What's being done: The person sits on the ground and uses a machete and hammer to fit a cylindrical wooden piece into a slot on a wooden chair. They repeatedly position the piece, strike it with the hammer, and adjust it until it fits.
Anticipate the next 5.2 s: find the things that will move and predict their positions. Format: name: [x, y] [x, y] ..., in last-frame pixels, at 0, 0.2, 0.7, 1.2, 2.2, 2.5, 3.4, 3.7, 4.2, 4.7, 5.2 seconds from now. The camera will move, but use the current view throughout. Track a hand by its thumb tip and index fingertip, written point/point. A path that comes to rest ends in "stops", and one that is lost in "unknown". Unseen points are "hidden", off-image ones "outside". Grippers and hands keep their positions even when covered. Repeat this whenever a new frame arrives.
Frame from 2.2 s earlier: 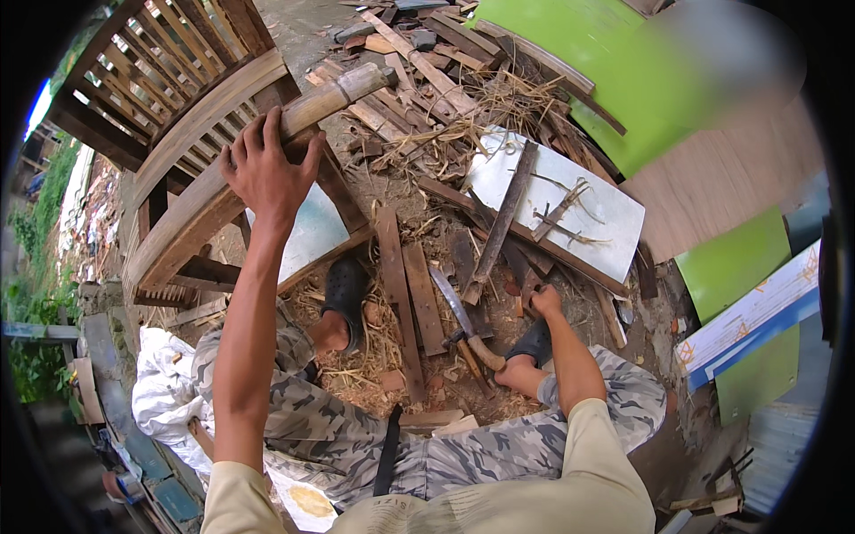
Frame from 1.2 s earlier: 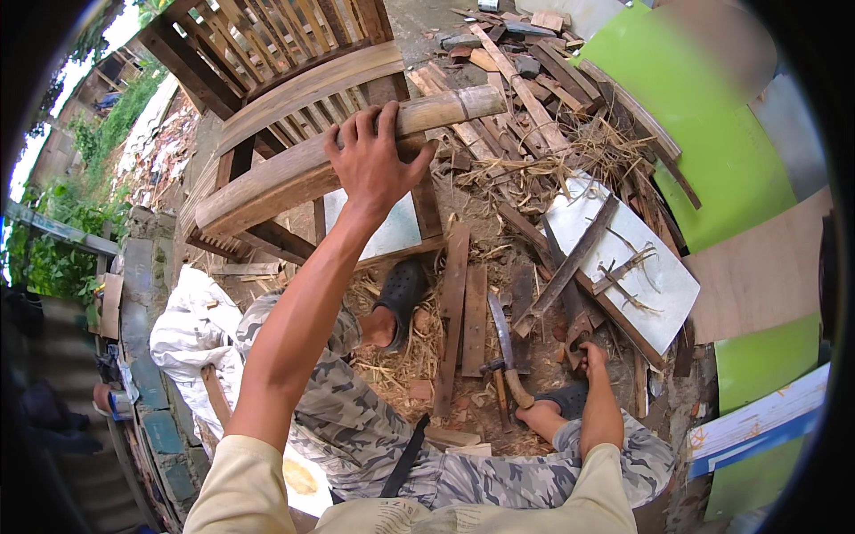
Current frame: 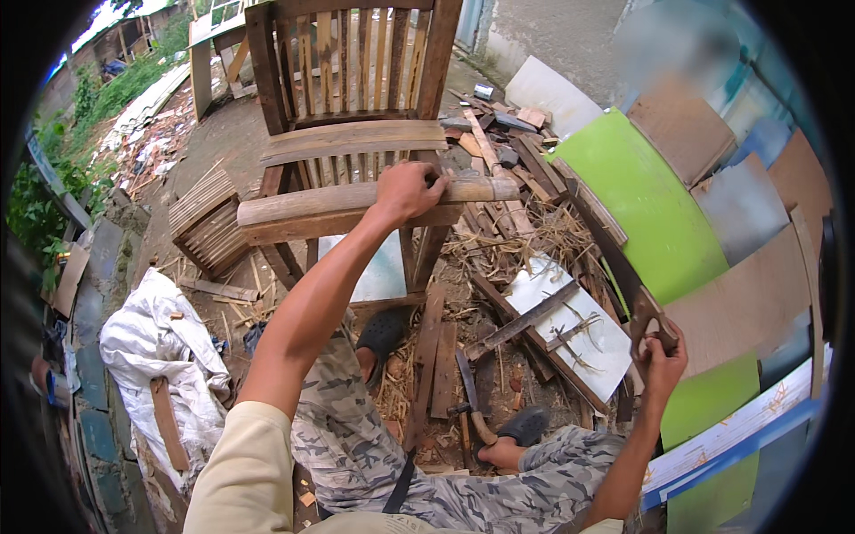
hand saw with wooden handle: [625, 278] [586, 250] [469, 243] [452, 247] [445, 238] [444, 238] [451, 233] [453, 215] [455, 251] [460, 261] [474, 258]
cylindrical bamboo pole: [377, 195] [375, 196] [385, 195] [395, 193] [399, 187] [398, 189] [391, 192] stops
right hand: [651, 339]/[664, 319] [599, 330]/[617, 316] [476, 322]/[491, 310] [453, 312]/[471, 285] [448, 318]/[470, 283] [446, 317]/[466, 282] [455, 313]/[472, 282] [458, 297]/[473, 266] [455, 326]/[469, 299] [459, 336]/[476, 311] [480, 344]/[494, 319]

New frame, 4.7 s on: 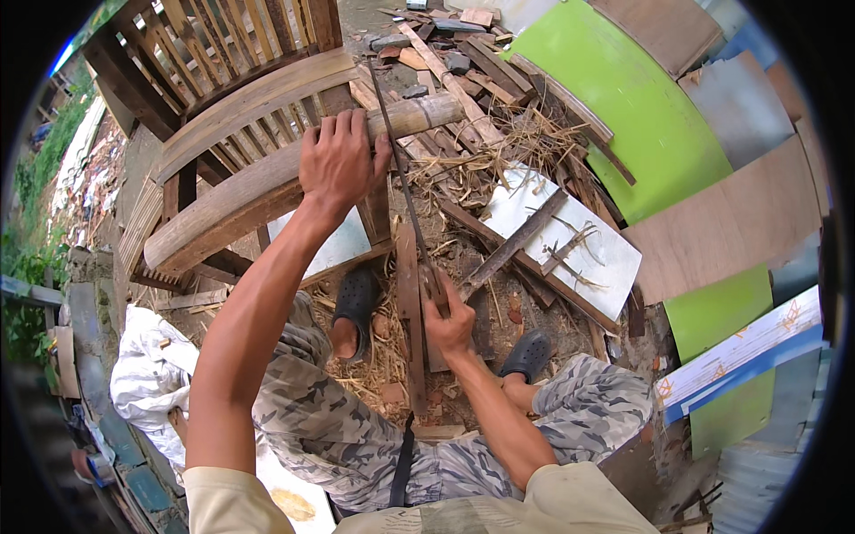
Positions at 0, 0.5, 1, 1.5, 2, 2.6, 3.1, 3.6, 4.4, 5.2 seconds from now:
hand saw with wooden handle: [410, 207] [423, 204] [419, 203] [419, 224] [414, 210] [407, 175] [403, 168] [411, 162] [422, 193] [423, 189]
left hand: [379, 135]/[358, 112] [372, 127]/[357, 117] [369, 120]/[326, 108] [370, 123]/[322, 121] [369, 125]/[320, 120] [373, 121]/[326, 116] [364, 120]/[311, 145] [375, 122]/[343, 100] [379, 115]/[328, 89] [379, 124]/[314, 103]
right hand: [430, 296]/[443, 264] [454, 307]/[466, 273] [458, 315]/[465, 275] [461, 331]/[467, 292] [459, 326]/[468, 285] [446, 272]/[455, 231] [443, 253]/[446, 215] [455, 255]/[460, 216] [467, 301]/[473, 260] [470, 301]/[476, 260]

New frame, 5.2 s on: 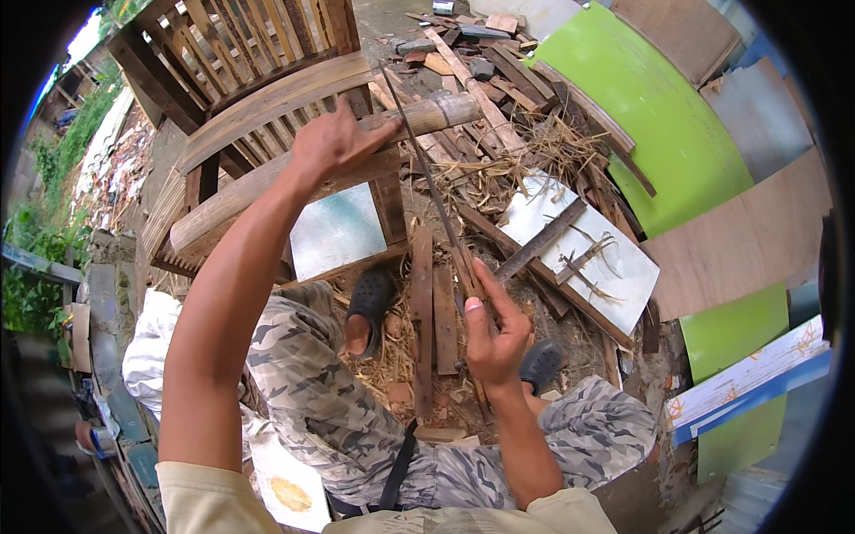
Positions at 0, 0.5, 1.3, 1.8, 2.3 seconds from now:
hand saw with wooden handle: [433, 190] [423, 178] [406, 103] [413, 108] [414, 143]
right hand: [474, 301]/[482, 261] [458, 277]/[466, 240] [441, 185]/[452, 152] [453, 201]/[457, 173] [446, 230]/[456, 196]

